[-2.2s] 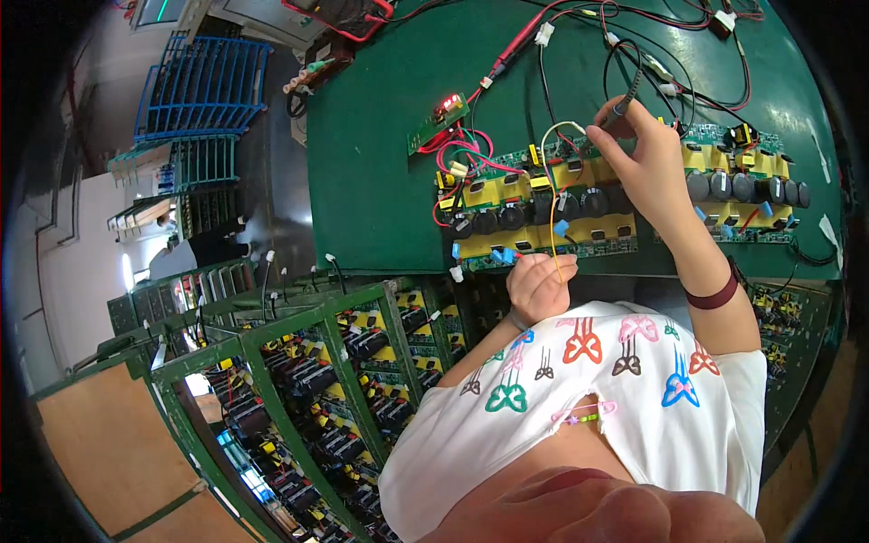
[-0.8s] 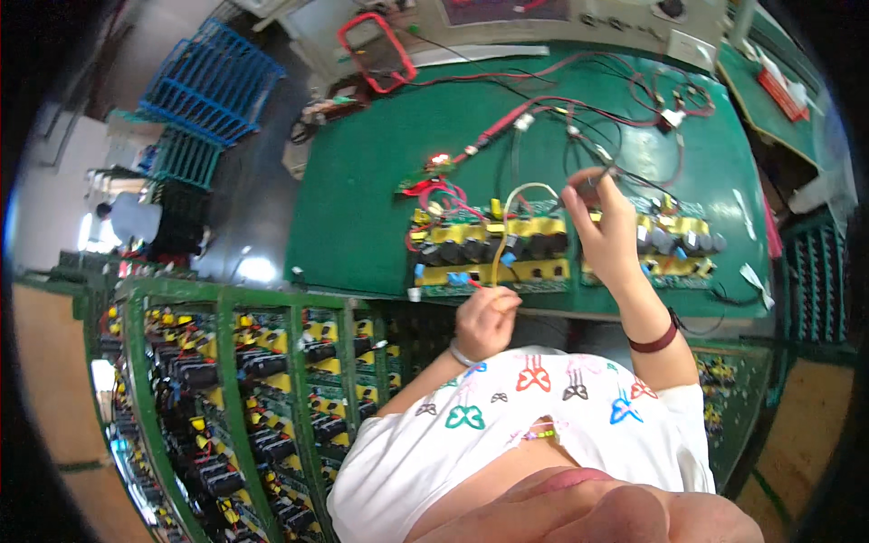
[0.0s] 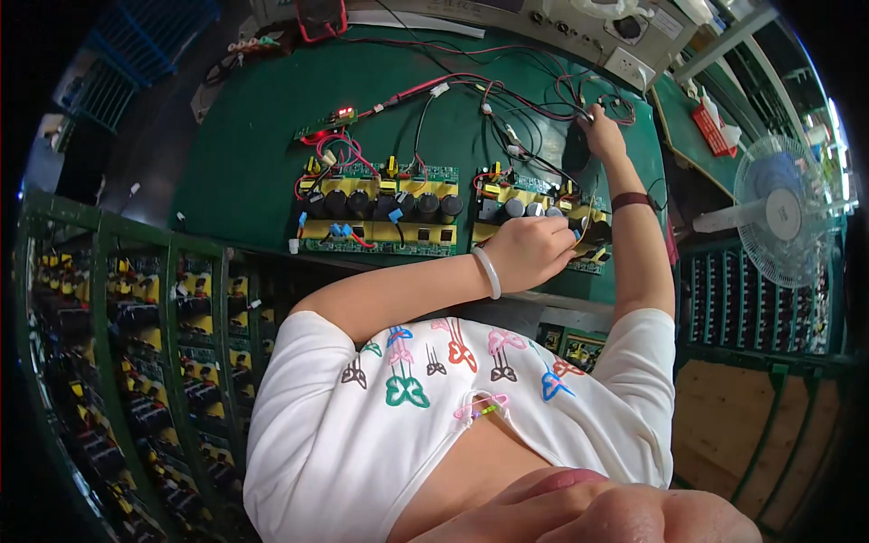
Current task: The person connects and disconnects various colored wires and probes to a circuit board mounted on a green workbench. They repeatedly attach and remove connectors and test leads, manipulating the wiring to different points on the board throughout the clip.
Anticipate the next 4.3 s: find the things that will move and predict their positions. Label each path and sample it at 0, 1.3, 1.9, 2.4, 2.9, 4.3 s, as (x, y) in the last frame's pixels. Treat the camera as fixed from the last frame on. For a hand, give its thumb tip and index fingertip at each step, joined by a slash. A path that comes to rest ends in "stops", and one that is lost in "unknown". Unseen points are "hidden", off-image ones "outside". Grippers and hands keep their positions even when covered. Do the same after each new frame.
small green display board with red wires: (327, 125) (327, 125) (341, 119) (310, 119) stops
left hand: (571, 256)/(566, 248) (388, 163)/(395, 158) (325, 134)/(332, 133) (296, 173)/(294, 174) (306, 171)/(304, 171) (311, 161)/(313, 162)
right hand: (576, 119)/(588, 109) (405, 221)/(409, 187) (405, 222)/(408, 184) (409, 222)/(412, 185) (411, 219)/(414, 185) (415, 215)/(418, 181)

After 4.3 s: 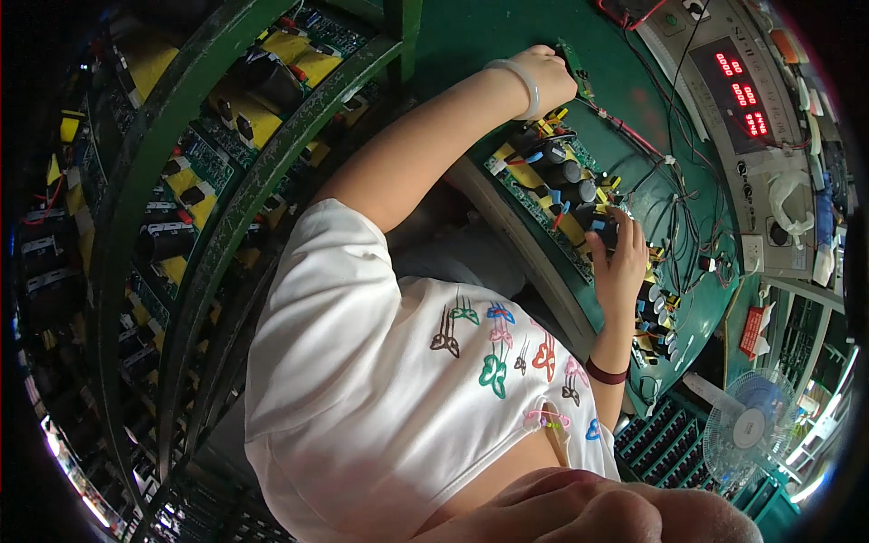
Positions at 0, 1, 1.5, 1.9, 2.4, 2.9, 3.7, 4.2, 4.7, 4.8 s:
red and black lead with white connector: hidden (660, 149) (686, 158) (687, 160) (672, 176) (651, 177) (631, 174) (640, 164) (628, 215) (628, 215)
left hand: (539, 100)/(539, 101) (495, 159)/(521, 132) (579, 117)/(583, 101) (631, 146)/(637, 134) (636, 158)/(638, 145) (633, 164)/(643, 159) (619, 169)/(628, 166) (619, 149)/(621, 145) (587, 135)/(593, 126) (589, 138)/(594, 135)
right hand: (590, 230)/(613, 210) (676, 143)/(660, 139) (698, 156)/(686, 142) (710, 154)/(698, 142) (684, 189)/(680, 167) (661, 189)/(657, 170) (644, 185)/(641, 171) (643, 182)/(636, 166) (693, 266)/(687, 246) (709, 274)/(707, 258)

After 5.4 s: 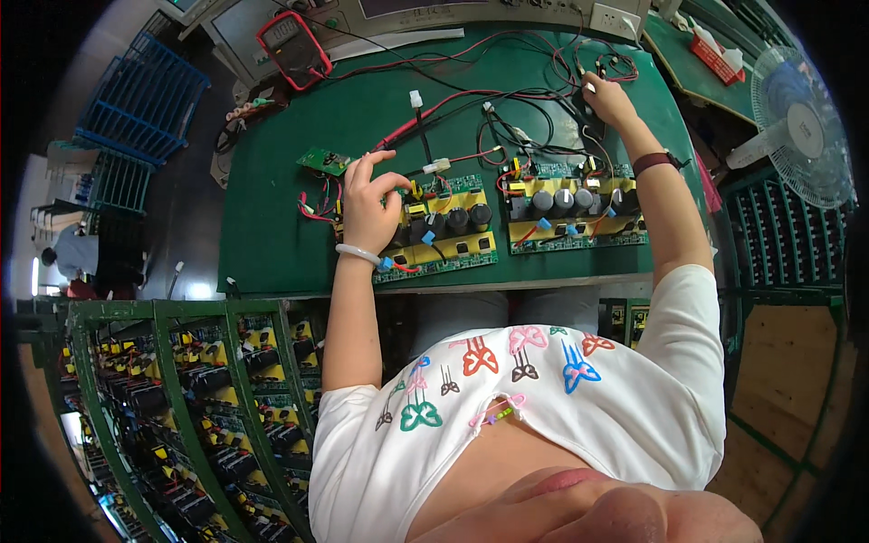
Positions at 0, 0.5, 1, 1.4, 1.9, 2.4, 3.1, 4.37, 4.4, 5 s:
gray test probe with black cable: hidden hidden (603, 139) (572, 153) (474, 236) (426, 290) (421, 292) (438, 296) (440, 297) (436, 290)
yellow and white jumper wire: hidden hidden hidden (495, 270) (369, 250) (342, 246) (347, 251) stops
left hand: (389, 191)/(404, 186) (389, 197)/(404, 193) (564, 312)/(585, 241) (480, 347)/(502, 349) (388, 314)/(384, 306) (366, 289)/(362, 281) stops
right hand: (580, 90)/(583, 80) (586, 122)/(597, 117) (599, 117)/(588, 121) (579, 141)/(556, 130) (459, 249)/(462, 230) (409, 291)/(405, 279) (412, 292)/(404, 281) (428, 292)/(423, 286) (429, 291)/(424, 286) (426, 286)/(422, 279)

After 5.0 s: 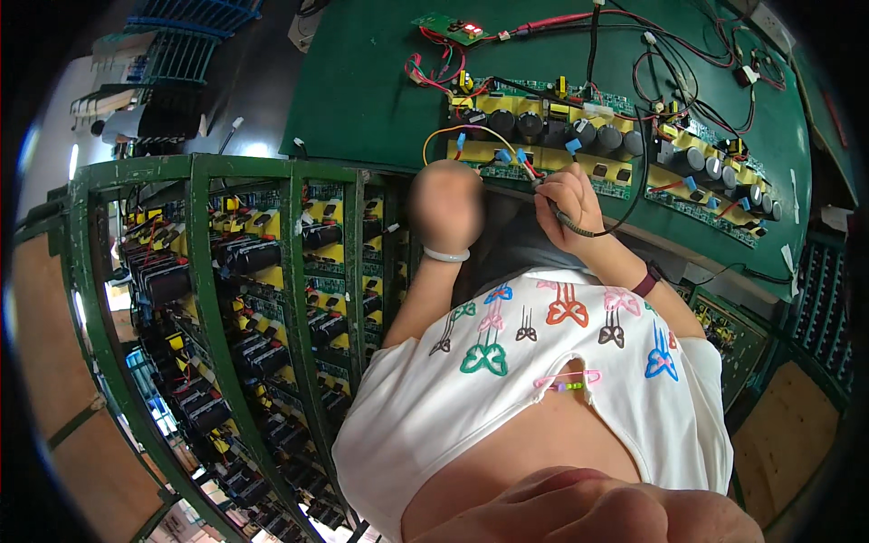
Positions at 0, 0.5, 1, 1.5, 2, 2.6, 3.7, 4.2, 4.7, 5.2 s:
gray test probe with black cable: (551, 205) (549, 205) (561, 173) (586, 109) (573, 174) (563, 199) (574, 57) (569, 58) (575, 67) (567, 60)
yellow and white jumper wire: (462, 128) (460, 130) (466, 130) (481, 146) (486, 145) (482, 139) (468, 98) (478, 102) stops
right hand: (538, 197)/(541, 188) (538, 195)/(541, 188) (539, 194)/(547, 178) (572, 128)/(573, 121) (563, 201)/(565, 190) (546, 216)/(550, 206) (554, 63)/(560, 56) (551, 65)/(566, 58) stops

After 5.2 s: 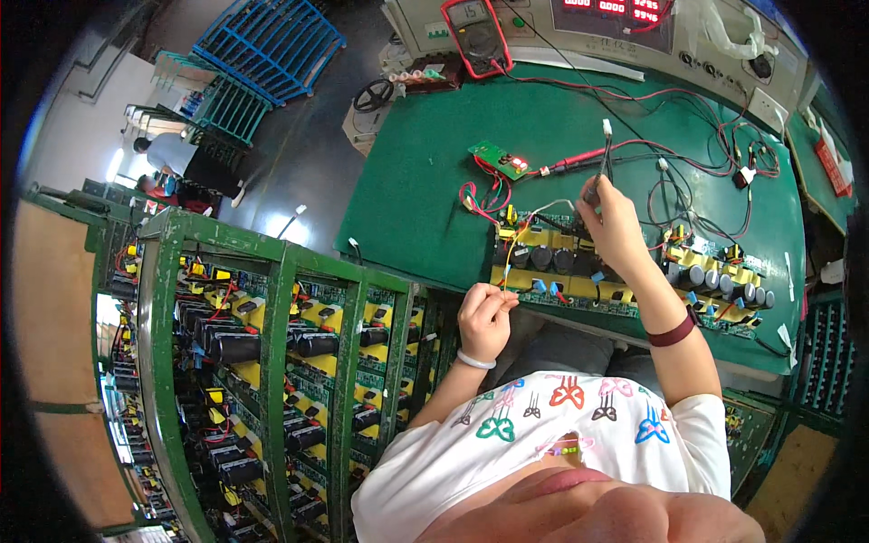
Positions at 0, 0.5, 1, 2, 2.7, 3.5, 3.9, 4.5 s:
gray test probe with black cable: (595, 193) (580, 188) (582, 188) (578, 192) (638, 140) (750, 189) stops
yellow and white jumper wire: (519, 231) (503, 223) (504, 229) (498, 228) (522, 199) (695, 181) stops
red and black lead with white connector: (625, 245) (625, 245) (625, 245) (625, 245) (625, 245) (625, 245) (625, 245) (611, 229)
left hand: (509, 297)/(509, 297) (508, 298)/(510, 296) (509, 300)/(510, 298) (508, 297)/(506, 297) (500, 266)/(497, 265) (659, 174)/(662, 158) (533, 199)/(537, 190) (486, 201)/(491, 196)
right hand: (581, 203)/(591, 196) (563, 198)/(571, 190) (566, 198)/(572, 191) (561, 204)/(570, 199) (625, 161)/(621, 133) (721, 165)/(737, 154) (723, 170)/(736, 156) (604, 236)/(606, 225)

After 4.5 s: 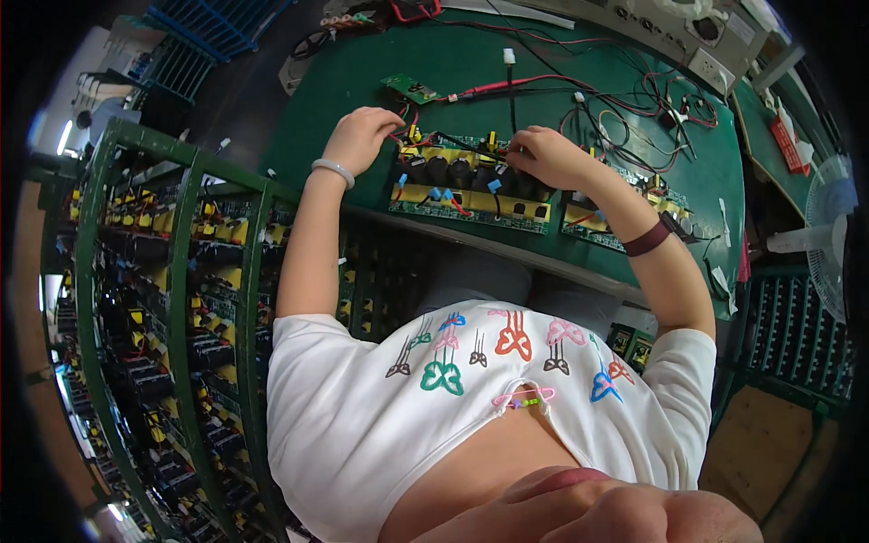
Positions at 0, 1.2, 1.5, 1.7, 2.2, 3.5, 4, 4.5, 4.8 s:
large green and yellow circuit board: (472, 182) (472, 182) (472, 182) (472, 182) (481, 185) (401, 155) (92, 175) hidden (33, 241)
red and black lead with white connector: (513, 148) (503, 139) (517, 135) (552, 104) hidden hidden hidden hidden hidden
left hand: (393, 126)/(398, 123) (404, 131)/(407, 132) (407, 129)/(407, 130) (394, 115)/(397, 119) (476, 173)/(485, 156) (262, 155)/(324, 113) unknown
right hand: (509, 159)/(514, 151) (516, 136)/(529, 129) (520, 126)/(534, 116) (561, 114)/(556, 98) (655, 199)/(649, 175) (653, 238)/(674, 208) (654, 231)/(675, 200) stops

